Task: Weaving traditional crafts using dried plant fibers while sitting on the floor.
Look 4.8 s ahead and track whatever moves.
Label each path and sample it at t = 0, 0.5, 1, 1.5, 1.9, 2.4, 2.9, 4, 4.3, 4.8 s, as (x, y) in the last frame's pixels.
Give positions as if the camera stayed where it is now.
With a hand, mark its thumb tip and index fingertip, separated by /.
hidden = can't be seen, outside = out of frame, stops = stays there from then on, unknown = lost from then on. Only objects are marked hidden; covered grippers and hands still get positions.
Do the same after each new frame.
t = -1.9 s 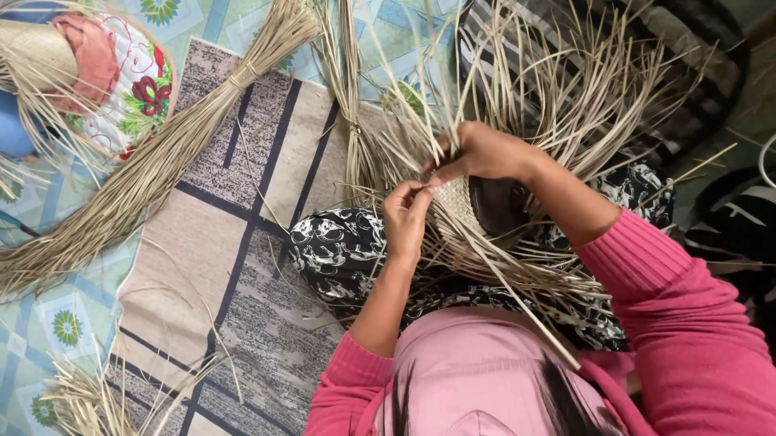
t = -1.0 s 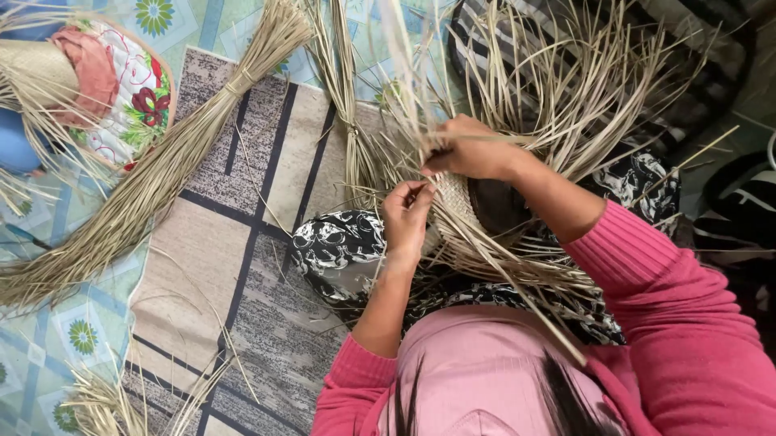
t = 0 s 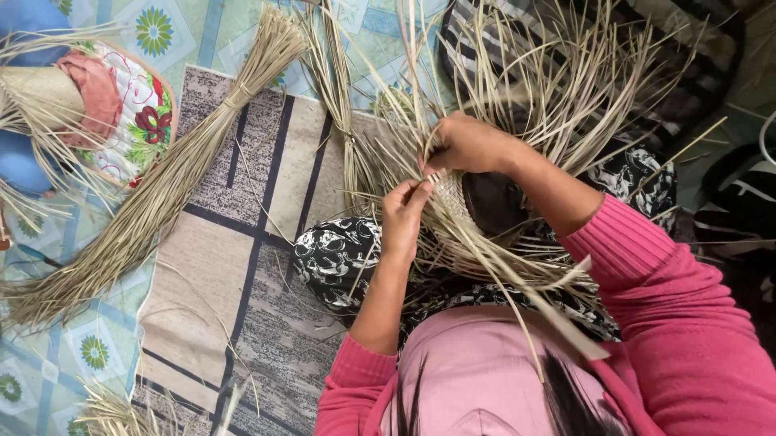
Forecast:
left hand: (433, 181)/(435, 191) (432, 182)/(431, 192) (430, 179)/(429, 184) (434, 180)/(435, 186) (432, 178)/(433, 189) (445, 178)/(443, 181) (442, 171)/(439, 190) (442, 171)/(441, 190) (452, 172)/(442, 192) (450, 168)/(441, 190)
right hand: (428, 171)/(442, 167) (432, 182)/(440, 166) (435, 178)/(453, 171) (431, 178)/(443, 168) (436, 173)/(440, 168) (436, 173)/(439, 166) (437, 167)/(440, 160) (444, 166)/(448, 155) (445, 160)/(447, 151) (448, 166)/(445, 159)

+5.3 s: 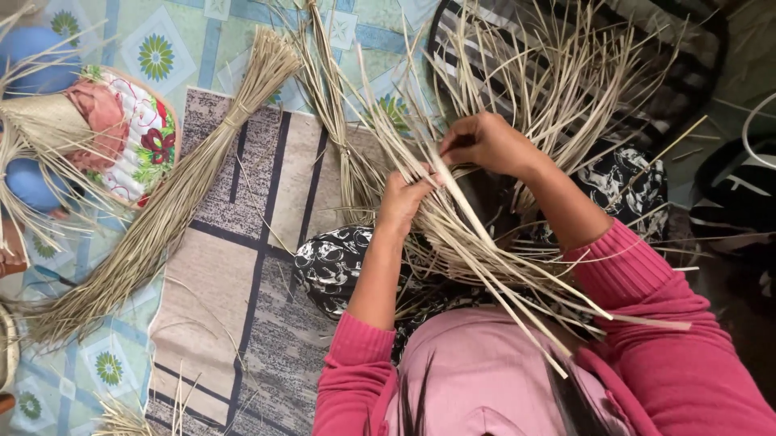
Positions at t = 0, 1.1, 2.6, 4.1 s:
left hand: (450, 176)/(442, 170) (440, 175)/(437, 175) (465, 186)/(445, 186) (454, 172)/(445, 180)
right hand: (445, 162)/(441, 151) (447, 201)/(445, 193) (455, 127)/(450, 131) (458, 166)/(459, 160)

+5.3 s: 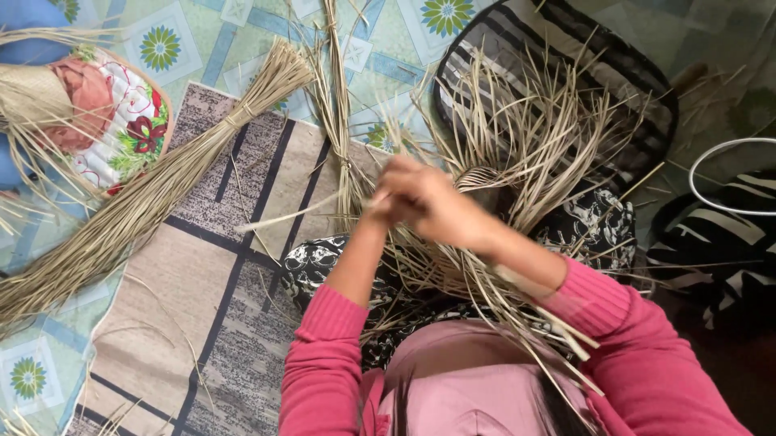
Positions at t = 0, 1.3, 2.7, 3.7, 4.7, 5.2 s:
partly woven fiber basket: (473, 225) (471, 215) (465, 210) (455, 212) (458, 204) (460, 203)
left hand: (426, 201)/(426, 183) (429, 174)/(431, 173) (389, 190)/(388, 188) (391, 194)/(393, 185) (400, 189)/(404, 189) (409, 187)/(412, 185)
right hand: (388, 207)/(384, 207) (545, 291)/(536, 285) (539, 275)/(534, 270) (669, 261)/(659, 248) (494, 212)/(510, 210) (477, 212)/(521, 181)

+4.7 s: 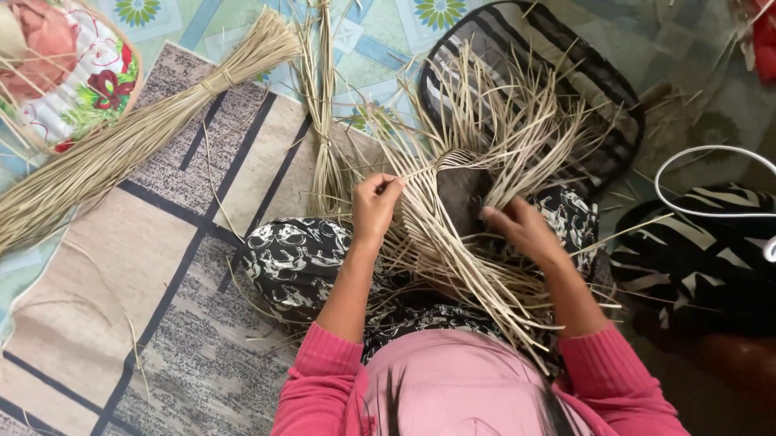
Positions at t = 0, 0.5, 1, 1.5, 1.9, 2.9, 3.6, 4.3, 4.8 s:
partly woven fiber basket: (453, 203) (454, 204) (465, 210) (464, 173) (467, 181) (472, 187) (475, 221) (465, 209) (493, 204)
left hand: (401, 183)/(404, 184) (409, 183)/(412, 182) (402, 164)/(416, 172) (414, 187)/(410, 192) (416, 188)/(412, 194) (392, 166)/(392, 172) (401, 245)/(413, 252) (392, 276)/(397, 282) (400, 299)/(396, 296)
right hand: (487, 214)/(499, 216) (470, 214)/(509, 191) (516, 221)/(523, 231) (527, 145)/(500, 164) (519, 149)/(511, 164) (521, 233)/(535, 210) (555, 405)/(555, 350) (585, 410)/(569, 355) (656, 340)/(620, 237)

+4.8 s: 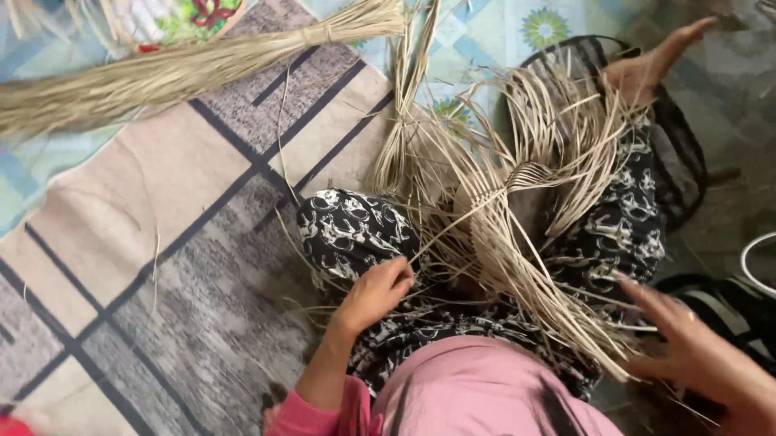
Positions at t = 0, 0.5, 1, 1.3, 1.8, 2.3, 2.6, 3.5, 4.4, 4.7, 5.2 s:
small tied bundle of dried fibers: (400, 119) (400, 119) (400, 119) (400, 119) (400, 119) (400, 119) (400, 119) (455, 113) (468, 129) stops
handful of loose fiber strands: hidden hidden (423, 320) (423, 320) (435, 315) (457, 302) (484, 272) (504, 256) (399, 313) (408, 308) (421, 307)
left hand: (409, 282)/(405, 279) (405, 197)/(379, 161) (410, 205)/(388, 191) (411, 332)/(392, 276) (417, 310)/(414, 312) (436, 284)/(416, 284) (377, 173)/(365, 175) (441, 140)/(435, 135) (351, 299)/(360, 288) (337, 324)/(329, 284) (384, 200)/(369, 178)
right hand: (628, 381)/(619, 282) (597, 419)/(558, 330) (621, 336)/(573, 269) (462, 312)/(428, 247) (436, 304)/(426, 294) (442, 295)/(449, 302) (468, 254)/(476, 272) (478, 250)/(473, 270) (409, 301)/(405, 295) (417, 307)/(417, 303) (419, 304)/(425, 303)

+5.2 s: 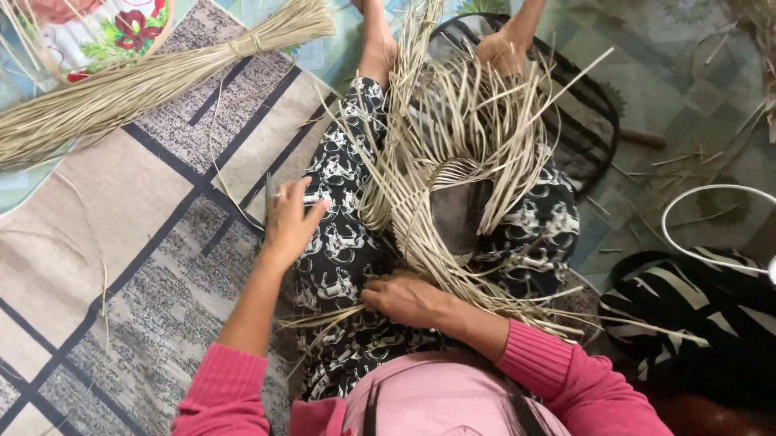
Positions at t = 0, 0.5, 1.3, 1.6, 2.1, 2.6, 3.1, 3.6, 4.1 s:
small tied bundle of dried fibers: (398, 119) (398, 119) (381, 101) (379, 117) (369, 111) (364, 116) (353, 120) (322, 105) (298, 128)
handful of loose fiber strands: (355, 309) (361, 301) (374, 316) (366, 319) (367, 313) (368, 316) (365, 321) stops
left hand: (325, 200)/(309, 178) (356, 140)/(350, 136) (371, 66)/(387, 78) (398, 113)/(383, 103) (379, 119)/(367, 105) (368, 128)/(371, 129) (352, 150)/(348, 141) (313, 138)/(309, 124) (309, 146)/(309, 139)
right hand: (367, 303)/(373, 301) (373, 298)/(382, 295) (389, 306)/(379, 301) (385, 309)/(378, 300) (381, 314)/(376, 305) (384, 321)/(385, 314) (385, 311)/(381, 313) (386, 317)/(382, 314) (386, 315)/(389, 319)

